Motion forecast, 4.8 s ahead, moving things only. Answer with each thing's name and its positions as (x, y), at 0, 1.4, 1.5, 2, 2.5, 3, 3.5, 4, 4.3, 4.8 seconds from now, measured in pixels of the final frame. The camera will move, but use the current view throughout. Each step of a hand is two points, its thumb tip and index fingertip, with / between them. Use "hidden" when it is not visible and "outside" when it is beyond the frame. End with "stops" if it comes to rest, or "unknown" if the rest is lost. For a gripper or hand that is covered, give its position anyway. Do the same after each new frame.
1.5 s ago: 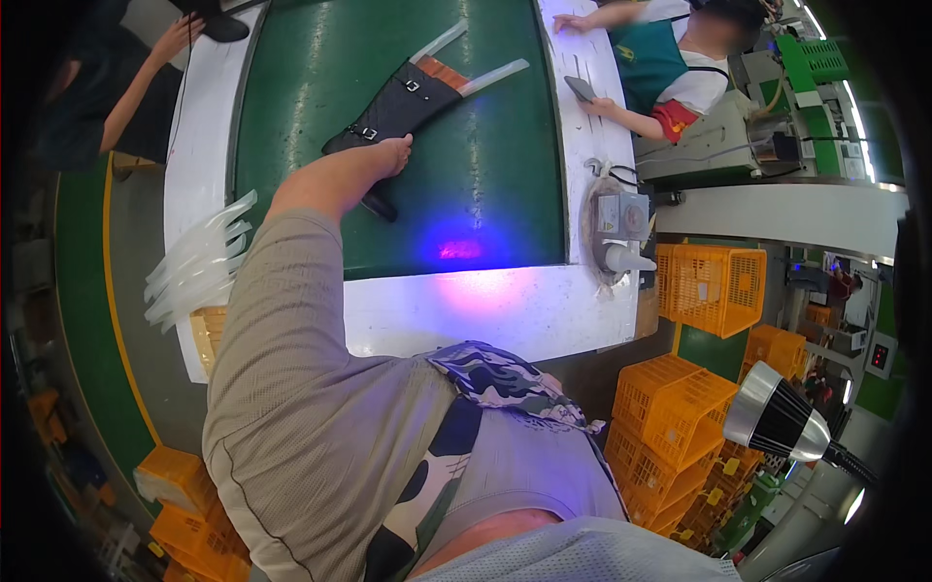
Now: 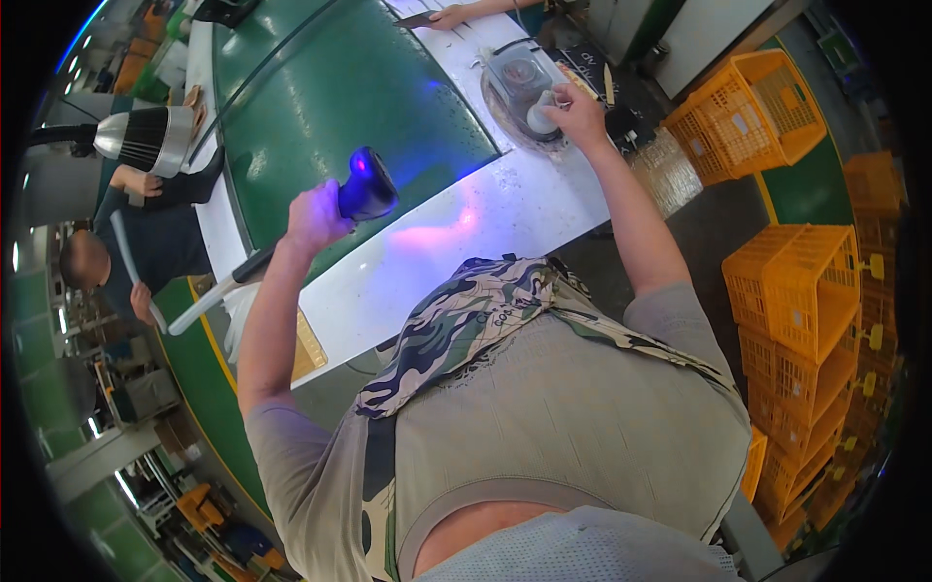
tall black buckled boot: (328, 211) (332, 280) (329, 294) (348, 343) (379, 345) (393, 348) (401, 363) (403, 356) stops
small wooden-handled glue brush: hidden (578, 104) (578, 104) (578, 104) (580, 105) (552, 109) (540, 118) (549, 118) (564, 123) (573, 129)
left hand: (347, 219)/(334, 197) (357, 287)/(321, 257) (352, 296)/(316, 269) (361, 345)/(314, 330) (398, 346)/(358, 333) (422, 338)/(402, 326) (405, 362)/(401, 341) (434, 343)/(415, 325) (380, 355)/(392, 324) (385, 355)/(386, 332)
right hand: (544, 108)/(555, 93) (508, 44)/(512, 34) (510, 46)/(514, 36) (588, 96)/(600, 98) (571, 111)/(578, 114) (550, 117)/(553, 114) (546, 116)/(548, 113) (554, 112)/(557, 106) (569, 110)/(572, 108) (576, 106)/(580, 106)

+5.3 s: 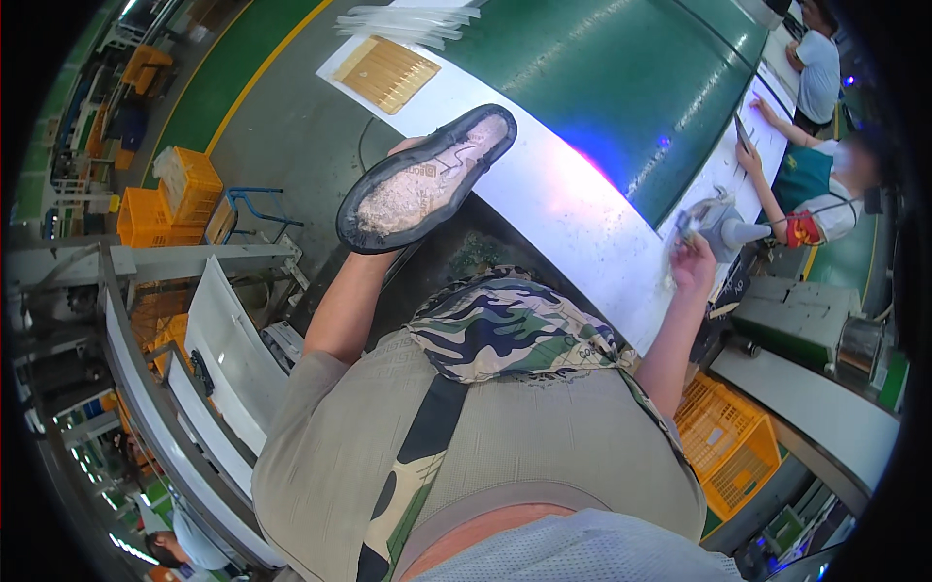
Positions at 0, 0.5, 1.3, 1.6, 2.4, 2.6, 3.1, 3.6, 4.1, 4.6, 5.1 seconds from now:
tall black buckled boot: (427, 179) (442, 181) (446, 188) (440, 189) (446, 179) (452, 195) (442, 231) (442, 235) (450, 249) stops
small wooden-handled glue brush: (684, 230) (528, 107) (519, 107) (495, 134) (433, 148) (425, 129) (451, 148) (459, 138) (453, 129) (502, 200) (549, 251)
left hand: (420, 158)/(434, 140) (440, 158)/(452, 135) (433, 161)/(458, 141) (447, 179)/(448, 149) (463, 200)/(452, 163) (449, 227)/(454, 163) (434, 255)/(464, 200) (432, 264)/(470, 202) (437, 271)/(475, 215) stops
right hand: (696, 235)/(691, 231) (533, 103)/(537, 100) (519, 104)/(523, 95) (498, 133)/(499, 118) (441, 153)/(440, 133) (437, 131)/(436, 109) (462, 144)/(459, 125) (467, 138)/(460, 119) (463, 132)/(458, 116) (502, 203)/(501, 186) (538, 256)/(535, 238)

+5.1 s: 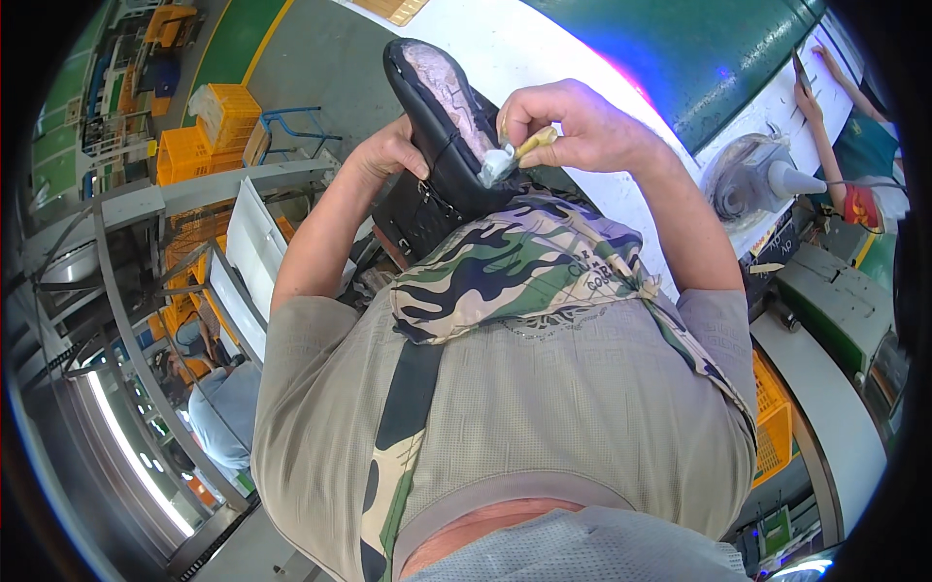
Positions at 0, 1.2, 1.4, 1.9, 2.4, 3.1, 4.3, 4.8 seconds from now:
tall black buckled boot: (444, 153) (442, 160) (443, 166) (446, 177) (406, 204) (239, 295) (264, 333) hidden
small wooden-handled glue brush: (515, 154) (510, 129) (464, 82) (414, 38) (509, 48) (473, 69) (466, 87) (586, 78)
left hand: (419, 179)/(471, 125) (419, 182)/(472, 124) (426, 188)/(474, 126) (431, 201)/(477, 145) (396, 196)/(407, 150) (208, 322)/(210, 324) (271, 364)/(284, 359) (216, 254)/(224, 253)
right hand: (527, 165)/(522, 143) (517, 142)/(523, 122) (471, 91)/(468, 73) (419, 41)/(420, 29) (515, 48)/(514, 33) (478, 61)/(479, 54) (476, 74)/(480, 72) (602, 76)/(599, 82)

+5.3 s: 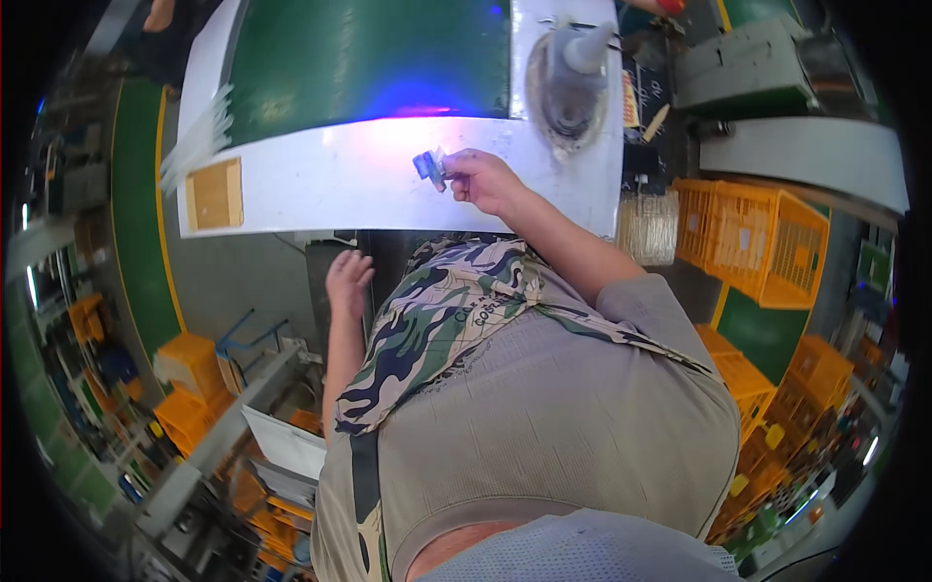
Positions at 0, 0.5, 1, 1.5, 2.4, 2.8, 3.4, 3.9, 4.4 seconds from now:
small wooden-handled glue brush: (434, 167) (505, 165) (515, 163) (538, 140) (542, 159) (563, 165) (574, 145) (514, 155) (506, 146)
left hand: (353, 259)/(348, 253) (380, 232)/(375, 220) (384, 245)/(377, 217) (379, 238)/(372, 213) (370, 232)/(364, 208) (377, 233)/(367, 207) (386, 240)/(373, 217) (400, 226)/(380, 209) (408, 215)/(393, 204)
right hand: (446, 159)/(447, 164) (520, 165)/(520, 168) (532, 165)/(528, 168) (556, 144)/(547, 144) (554, 164)/(555, 165) (575, 170)/(575, 174) (585, 151)/(581, 152) (529, 155)/(530, 155) (518, 144)/(521, 144)

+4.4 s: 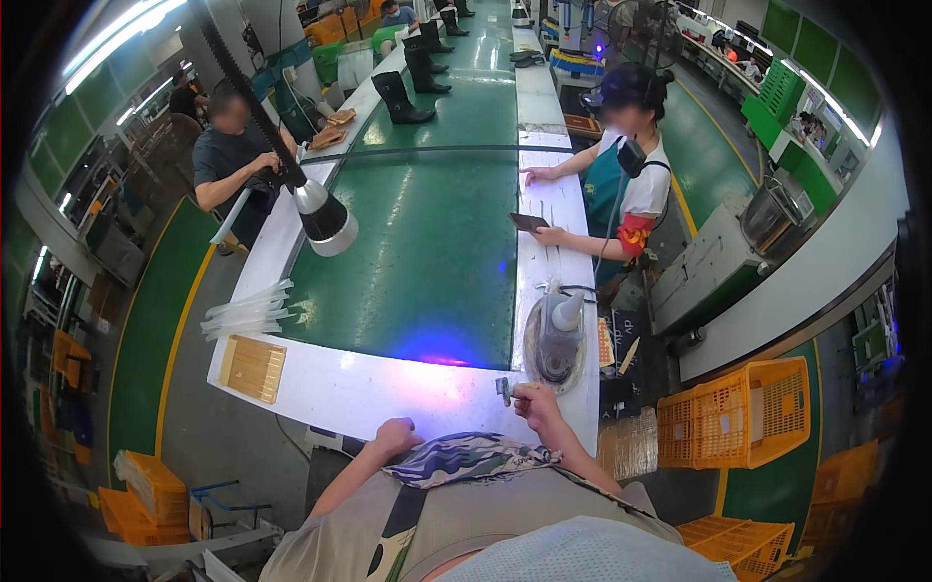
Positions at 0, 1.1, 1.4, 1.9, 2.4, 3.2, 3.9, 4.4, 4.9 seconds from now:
small wooden-handled glue brush: (507, 390) (495, 384) (498, 383) (502, 380) (499, 383) (465, 388) (586, 365) (590, 365) hidden
left hand: (422, 440)/(410, 430) (411, 426)/(411, 430) (412, 425)/(412, 430) (414, 425)/(415, 429) (415, 425)/(415, 429) (401, 425)/(402, 425) (390, 427)/(388, 425) (394, 454)/(390, 453) (329, 491)/(326, 488)
right hand: (517, 388)/(519, 389) (508, 381)/(510, 384) (508, 379)/(510, 382) (512, 377)/(514, 378) (511, 379)/(511, 382) (478, 383)/(482, 385) (586, 362)/(589, 364) (598, 359)/(594, 368) (362, 352)/(361, 327)

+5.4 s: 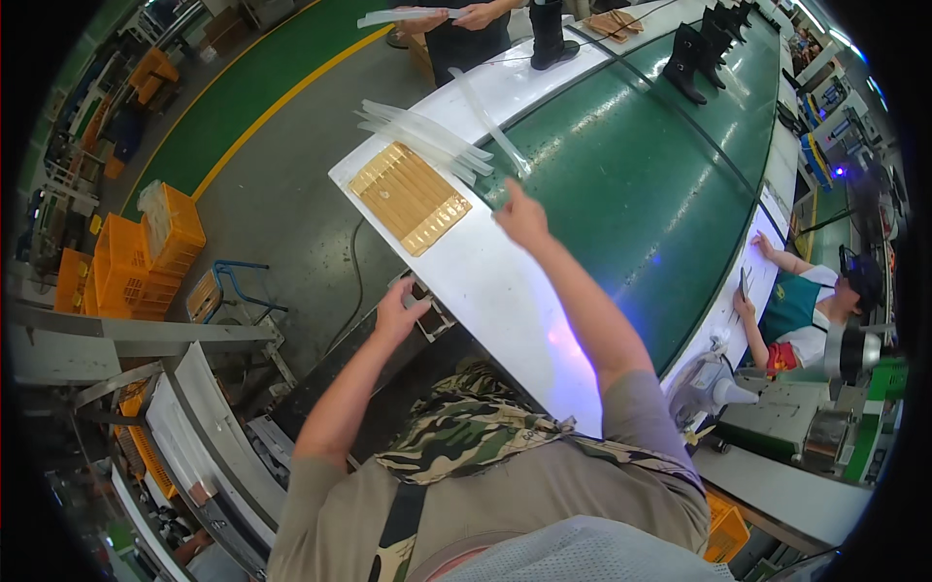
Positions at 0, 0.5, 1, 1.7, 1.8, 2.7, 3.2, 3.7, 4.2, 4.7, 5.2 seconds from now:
black power adapter with cord: hidden hidden hidden hidden hidden hidden (516, 120) (502, 114) (490, 109) (418, 26) (426, 66)
left hand: (427, 303)/(412, 280) (482, 110)/(469, 84) (416, 90)/(409, 79) (443, 94)/(449, 93) (454, 104)/(460, 104) (520, 139)/(521, 142) (508, 124)/(520, 127) (515, 119)/(519, 122) (488, 105)/(489, 105) (418, 25)/(420, 27) (439, 72)/(444, 75)
right hand: (501, 216)/(514, 180) (483, 292)/(488, 263) (488, 283)/(496, 259) (508, 91)/(513, 85) (505, 90)/(511, 83) (502, 86)/(514, 83) (500, 86)/(514, 83) (502, 89)/(514, 84) (503, 97)/(509, 86) (507, 42)/(515, 39) (681, 194)/(672, 178)

